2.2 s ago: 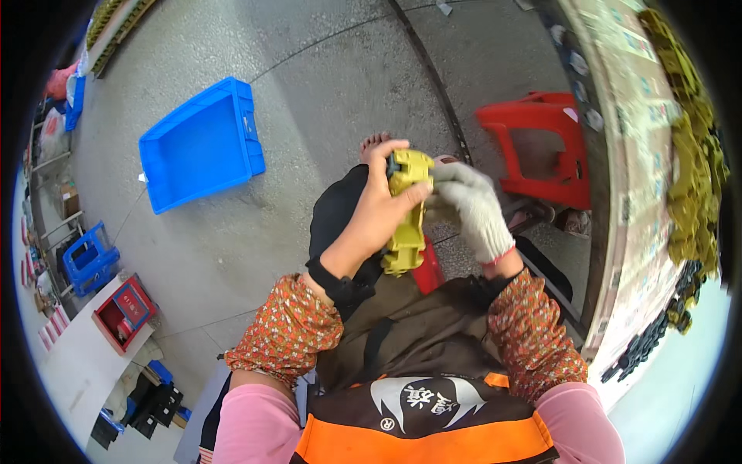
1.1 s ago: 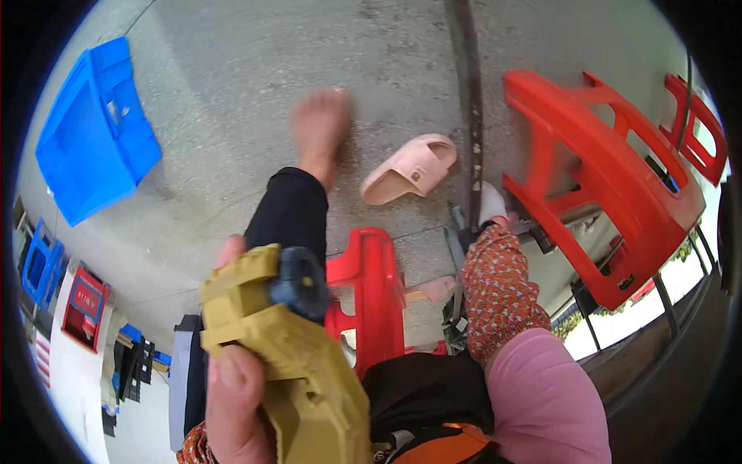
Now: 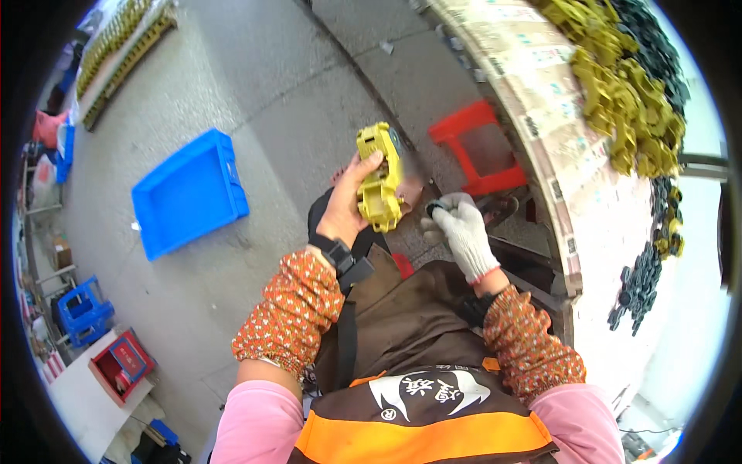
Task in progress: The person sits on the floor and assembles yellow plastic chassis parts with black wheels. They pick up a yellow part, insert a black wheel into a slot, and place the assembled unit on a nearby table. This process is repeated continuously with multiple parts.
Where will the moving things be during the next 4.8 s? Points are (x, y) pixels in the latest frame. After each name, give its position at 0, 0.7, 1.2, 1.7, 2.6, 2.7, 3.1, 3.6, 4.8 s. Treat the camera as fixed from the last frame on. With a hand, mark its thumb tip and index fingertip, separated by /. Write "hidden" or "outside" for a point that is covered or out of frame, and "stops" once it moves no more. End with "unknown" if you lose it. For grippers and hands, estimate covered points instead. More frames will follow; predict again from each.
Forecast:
yellow plastic chassis: (379, 176) (479, 307) (516, 344) (568, 318) (669, 201) stops
yellow plastic chassis: hidden (622, 141) (622, 141) (622, 141) (622, 141) (622, 141) (617, 127) (615, 227) (591, 310)
black plastic wheel: (437, 209) (519, 360) hidden hidden hidden (685, 246) stops
black plastic wheel: hidden hidden hidden (627, 276) (627, 276) (627, 276) (627, 276) hidden (617, 314)
left hand: (379, 154)/(387, 151) (521, 324)/(509, 263) (543, 370)/(555, 335) (589, 341)/(604, 283) (593, 169)/(593, 145) (601, 147)/(599, 116) (604, 140)/(614, 100) (599, 235)/(599, 172) (598, 302)/(586, 291)
right hand: (437, 209)/(440, 204) (506, 349)/(514, 334) (506, 386)/(530, 365) (540, 390)/(584, 335) (659, 225)/(667, 215) (653, 245)/(660, 230) (625, 329)/(631, 317) (618, 275)/(623, 267) (609, 322)/(616, 299)

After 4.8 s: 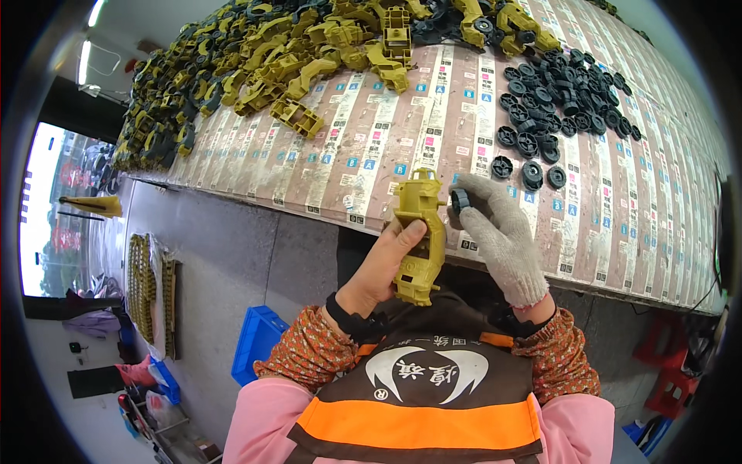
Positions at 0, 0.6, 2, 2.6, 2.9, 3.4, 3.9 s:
yellow plastic chassis: (419, 237) (435, 244) (400, 218) (403, 215) (434, 223) (452, 256) (436, 210)
black plastic wheel: (459, 202) (463, 219) (407, 175) (415, 176) hidden hidden hidden
black plastic wheel: (501, 167) (501, 167) (456, 224) (444, 248) hidden hidden hidden
left hand: (420, 222)/(433, 217) (446, 248)/(436, 222) (405, 204)/(409, 191) (426, 210)/(411, 194) (457, 237)/(430, 205) (455, 254)/(455, 211) (436, 199)/(444, 184)
right hand: (467, 216)/(462, 185) (469, 238)/(469, 203) (467, 228)/(468, 208) (457, 273)/(452, 241) (460, 277)/(448, 247) (481, 249)/(480, 214) (516, 225)/(516, 218)

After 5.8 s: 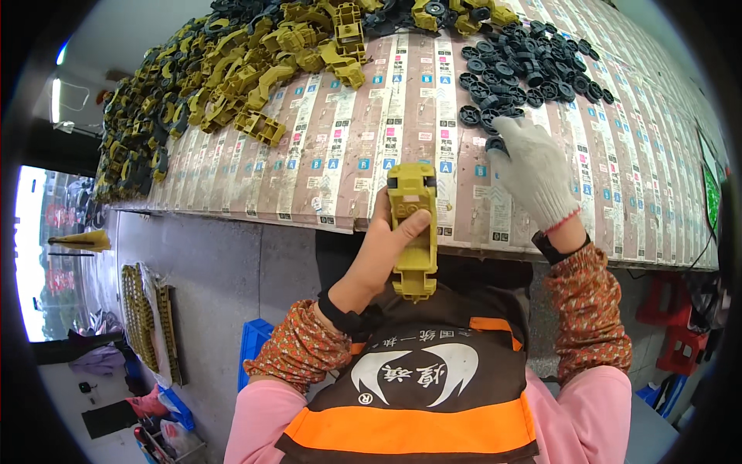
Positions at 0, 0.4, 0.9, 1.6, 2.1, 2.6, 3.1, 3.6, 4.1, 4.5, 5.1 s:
yellow plastic chassis: (414, 230) (387, 213) (386, 211) (390, 197) outside outside stops
yellow plastic chassis: (342, 65) (342, 65) (342, 65) (342, 65) (342, 65) (342, 65) (346, 71) (358, 75) stops
black plastic wheel: (431, 182) (389, 158) (386, 156) (390, 144) hidden hidden hidden hidden hidden hidden hidden
black plastic wheel: (496, 146) (460, 184) (431, 232) hidden hidden hidden hidden hidden hidden hidden hidden
pile of black plastic wheels: (527, 72) (527, 72) (527, 72) (527, 72) (527, 72) (527, 72) (523, 75) (520, 93) (523, 103) (531, 121) (525, 111)
left hand: (427, 213)/(415, 189) (377, 184)/(401, 189) (383, 188)/(390, 177) (407, 193)/(362, 163) (322, 147)/(320, 131) (323, 84)/(303, 79) (353, 76)/(334, 68) (354, 95)/(348, 76) (346, 100)/(342, 84) stops
right hand: (501, 152)/(500, 132) (472, 195)/(460, 172) (445, 235)/(430, 216) (415, 266)/(421, 202) (457, 4)/(465, 20) (448, 29)/(448, 23) (553, 54)/(561, 45) (522, 21)/(518, 14) (535, 68)/(525, 53) (582, 39)/(581, 36) (570, 34)/(561, 23)

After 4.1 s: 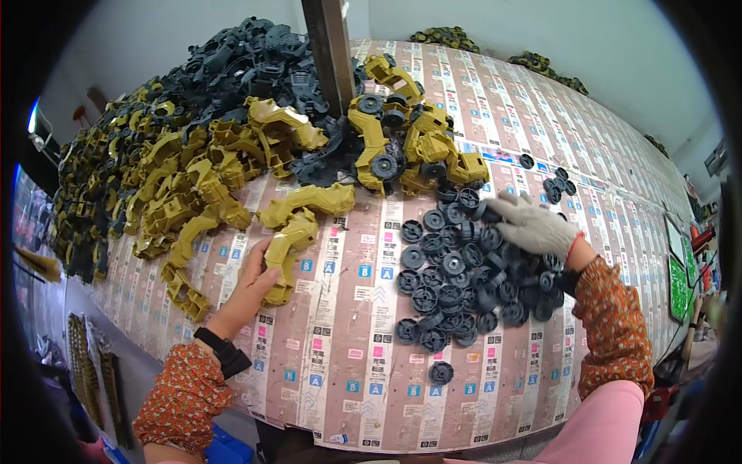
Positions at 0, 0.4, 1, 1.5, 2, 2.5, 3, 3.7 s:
yellow chassis with black wheels: (464, 169) (464, 169) (464, 169) (464, 169) (468, 163) (486, 124) stops
yellow chassis with black wheels: (424, 147) (424, 147) (424, 147) (424, 147) (424, 147) (424, 147) (424, 147) (448, 135)
pile of black plastic wheels: (478, 273) (483, 277) (478, 277) (478, 277) (478, 277) (478, 277) (474, 287) (476, 317)
left hand: (273, 273)/(272, 242) (274, 271)/(274, 240) (275, 272)/(274, 241) (277, 272)/(275, 241) (281, 267)/(280, 237) stops
right hand: (500, 228)/(490, 202) (558, 166)/(557, 158) (546, 163)/(538, 146) (532, 224)/(523, 209) (492, 169)/(488, 149) (457, 170)/(470, 154) (433, 219)/(437, 197) (447, 173)/(437, 163)

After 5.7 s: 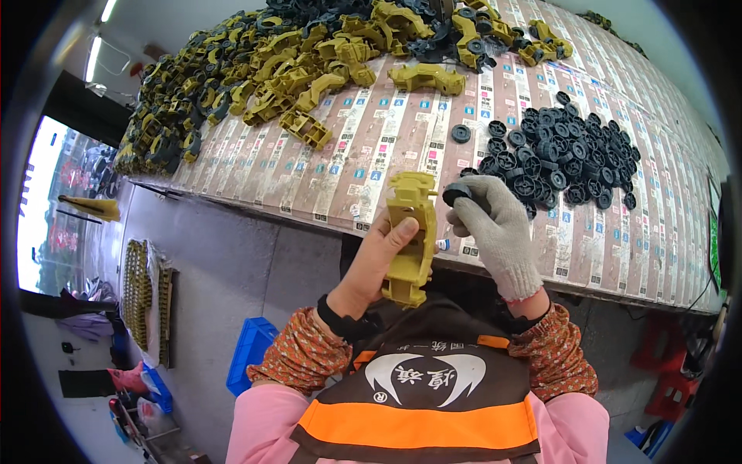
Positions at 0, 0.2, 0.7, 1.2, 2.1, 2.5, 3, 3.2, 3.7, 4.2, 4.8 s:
yellow plastic chassis: (409, 238) (417, 251) (429, 255) (416, 253) (386, 220) (387, 221) (419, 225) (416, 226) (410, 245) (430, 255) (408, 255)
black plastic wheel: (457, 195) (451, 202) (443, 210) (436, 216) (380, 172) (384, 173) hidden hidden hidden hidden hidden
black plastic wheel: hidden (469, 176) (469, 176) (469, 176) (428, 241) (429, 244) hidden hidden hidden hidden hidden
black plastic wheel: hidden hidden hidden hidden (463, 177) (463, 177) (463, 177) (463, 177) (467, 181) (458, 196) (464, 212)
left hand: (409, 216)/(421, 213) (424, 236)/(423, 215) (441, 251)/(429, 224) (424, 239)/(420, 224) (380, 198)/(389, 194) (390, 204)/(388, 194) (432, 232)/(408, 202) (431, 226)/(412, 199) (410, 239)/(409, 217) (394, 224)/(426, 218) (412, 222)/(413, 206)
right hand: (461, 202)/(458, 190) (453, 212)/(450, 196) (460, 235)/(454, 213) (453, 202)/(443, 191) (434, 245)/(425, 229) (440, 243)/(427, 233) (447, 277)/(433, 244) (451, 270)/(440, 248) (477, 178)/(473, 166) (463, 197)/(464, 190) (469, 223)/(466, 203)

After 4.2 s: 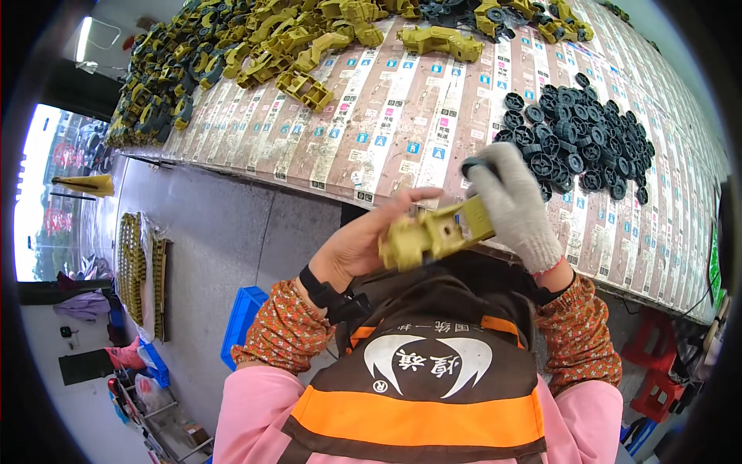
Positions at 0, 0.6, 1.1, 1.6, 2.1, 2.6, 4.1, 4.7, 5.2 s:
yellow plastic chassis: (438, 232) (417, 230) (427, 233) (442, 248) (443, 230) (427, 211) (537, 44) (548, 10) (548, 10)
yellow plastic chassis: (305, 89) (305, 89) (305, 89) (305, 89) (305, 89) (305, 89) (305, 89) (305, 89) (305, 109)
black plastic wheel: (475, 169) (480, 188) (458, 203) (461, 196) (464, 190) (435, 169) hidden hidden hidden
black plastic wheel: hidden hidden (526, 179) (526, 179) (524, 177) (482, 215) hidden hidden hidden
left hand: (402, 196)/(434, 191) (422, 195)/(421, 177) (438, 216)/(419, 176) (461, 253)/(451, 194) (460, 214)/(445, 173) (434, 189)/(421, 172) (383, 135)/(374, 108) (306, 92)/(275, 92) (302, 103)/(303, 93)
right hand: (478, 170)/(479, 164) (483, 199)/(481, 178) (464, 218)/(461, 193) (476, 237)/(474, 225) (530, 184)/(533, 177) (490, 224)/(488, 205) (543, 64)/(543, 79) (544, 32)/(541, 32) (583, 176)/(580, 158)

